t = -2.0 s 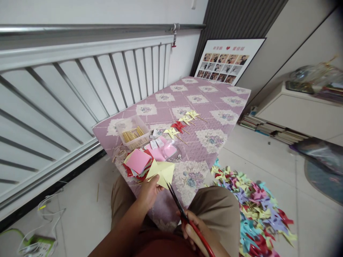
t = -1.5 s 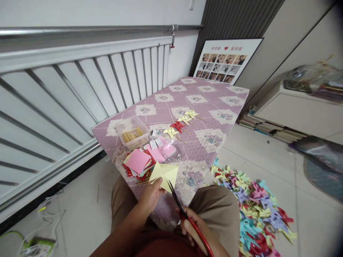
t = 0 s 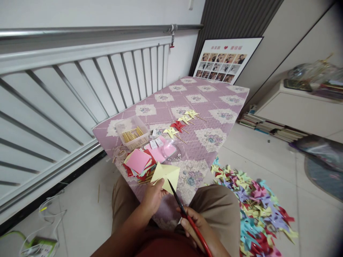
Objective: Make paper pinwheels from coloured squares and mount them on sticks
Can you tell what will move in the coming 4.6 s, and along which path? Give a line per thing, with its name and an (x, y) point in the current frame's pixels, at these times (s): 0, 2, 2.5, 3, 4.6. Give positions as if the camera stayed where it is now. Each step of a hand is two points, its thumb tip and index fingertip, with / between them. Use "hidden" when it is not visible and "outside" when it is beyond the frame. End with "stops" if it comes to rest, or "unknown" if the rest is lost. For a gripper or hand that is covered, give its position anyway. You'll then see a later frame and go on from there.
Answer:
red-handled scissors: (185, 215) (193, 199) (200, 195) (199, 195) (179, 210)
yellow paper square: (166, 176) (175, 205) (180, 189) (168, 180) (162, 172)
left hand: (164, 178)/(166, 178) (168, 200)/(170, 202) (171, 195)/(176, 189) (164, 177)/(167, 174) (159, 173)/(160, 169)
right hand: (181, 217)/(175, 213) (184, 199)/(182, 187) (188, 189)/(190, 179) (193, 196)/(188, 185) (176, 216)/(171, 207)

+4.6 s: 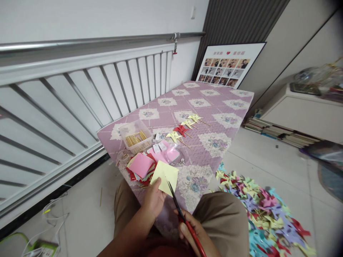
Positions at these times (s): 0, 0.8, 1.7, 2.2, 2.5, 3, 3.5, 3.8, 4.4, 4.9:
red-handled scissors: (183, 218) (183, 218) (183, 219) (197, 201) (190, 204) (198, 200) (199, 202) (185, 212) (180, 216) (180, 216)
yellow paper square: (165, 177) (165, 177) (159, 175) (172, 200) (173, 204) (181, 192) (174, 187) (166, 178) stops
left hand: (162, 178)/(163, 174) (162, 179)/(163, 175) (156, 175)/(157, 170) (168, 194)/(173, 191) (170, 195)/(174, 195) (179, 200)/(182, 195) (170, 187)/(173, 186) (163, 181)/(165, 180) stops
right hand: (180, 224)/(174, 215) (179, 222)/(173, 216) (186, 234)/(177, 215) (191, 202)/(190, 189) (180, 204)/(179, 194) (187, 196)/(188, 190) (192, 201)/(188, 194) (187, 222)/(177, 208) (180, 225)/(173, 214) (179, 222)/(173, 214)

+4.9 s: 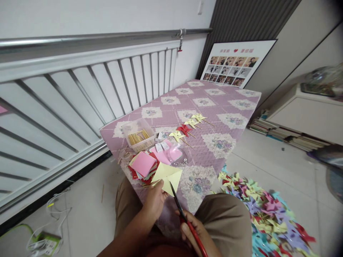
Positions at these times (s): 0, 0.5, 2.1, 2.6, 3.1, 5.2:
red-handled scissors: (183, 217) hidden (208, 189) (197, 168) stops
yellow paper square: (167, 178) (167, 178) (170, 187) (173, 191) (173, 192) (165, 187)
left hand: (165, 180)/(168, 178) (165, 180)/(168, 178) (167, 188)/(168, 191) (170, 192)/(170, 197) (170, 192)/(170, 196) (160, 188)/(163, 185)

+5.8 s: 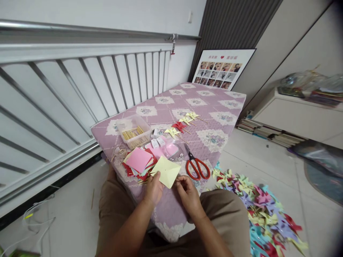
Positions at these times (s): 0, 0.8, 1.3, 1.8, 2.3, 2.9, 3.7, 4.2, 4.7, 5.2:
yellow paper square: (166, 171) (167, 174) (167, 174) (167, 175) (170, 181) (169, 182) (166, 179) (164, 178) (166, 180) (168, 182)
right hand: (177, 182)/(177, 180) (173, 184)/(172, 181) (172, 186)/(171, 182) (173, 185)/(171, 182) (176, 184)/(179, 187) (182, 178)/(180, 176) (177, 181)/(178, 176) (179, 180)/(178, 177) (179, 181)/(180, 174) (175, 187)/(176, 182)

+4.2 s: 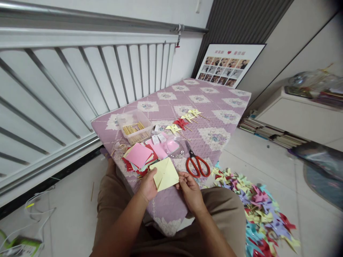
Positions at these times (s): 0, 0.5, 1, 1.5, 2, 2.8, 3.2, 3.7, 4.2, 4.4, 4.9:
yellow paper square: (165, 174) (166, 177) (168, 179) (172, 171) (165, 172) (168, 172) (169, 172) (170, 172) (170, 173) (170, 173) (167, 172)
left hand: (159, 168)/(164, 166) (160, 169)/(166, 167) (162, 169)/(168, 168) (167, 181)/(171, 175) (163, 170)/(164, 166) (169, 174)/(169, 172) (171, 175)/(171, 174) unknown
right hand: (180, 177)/(178, 174) (180, 178)/(181, 171) (175, 184)/(176, 179) (179, 178)/(179, 173) (171, 184)/(170, 177) (173, 178)/(172, 184) (174, 178)/(174, 183) (175, 178)/(175, 184) (175, 178)/(175, 184) (175, 178)/(175, 184) (189, 175)/(190, 173)

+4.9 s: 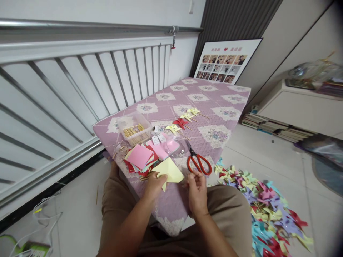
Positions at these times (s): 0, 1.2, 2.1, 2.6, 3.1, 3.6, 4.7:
yellow paper square: (168, 172) (167, 181) (169, 172) (168, 172) (167, 173) (167, 173) (161, 174)
left hand: (168, 174)/(166, 175) (163, 185)/(164, 182) (160, 180)/(162, 179) (169, 175)/(169, 174) (168, 175)/(168, 173) (169, 176)/(168, 173) (163, 174)/(162, 169)
right hand: (189, 174)/(190, 172) (165, 180)/(163, 177) (170, 172)/(169, 170) (168, 173)/(167, 170) (167, 172)/(167, 170) (168, 173)/(167, 170) (170, 187)/(167, 182)

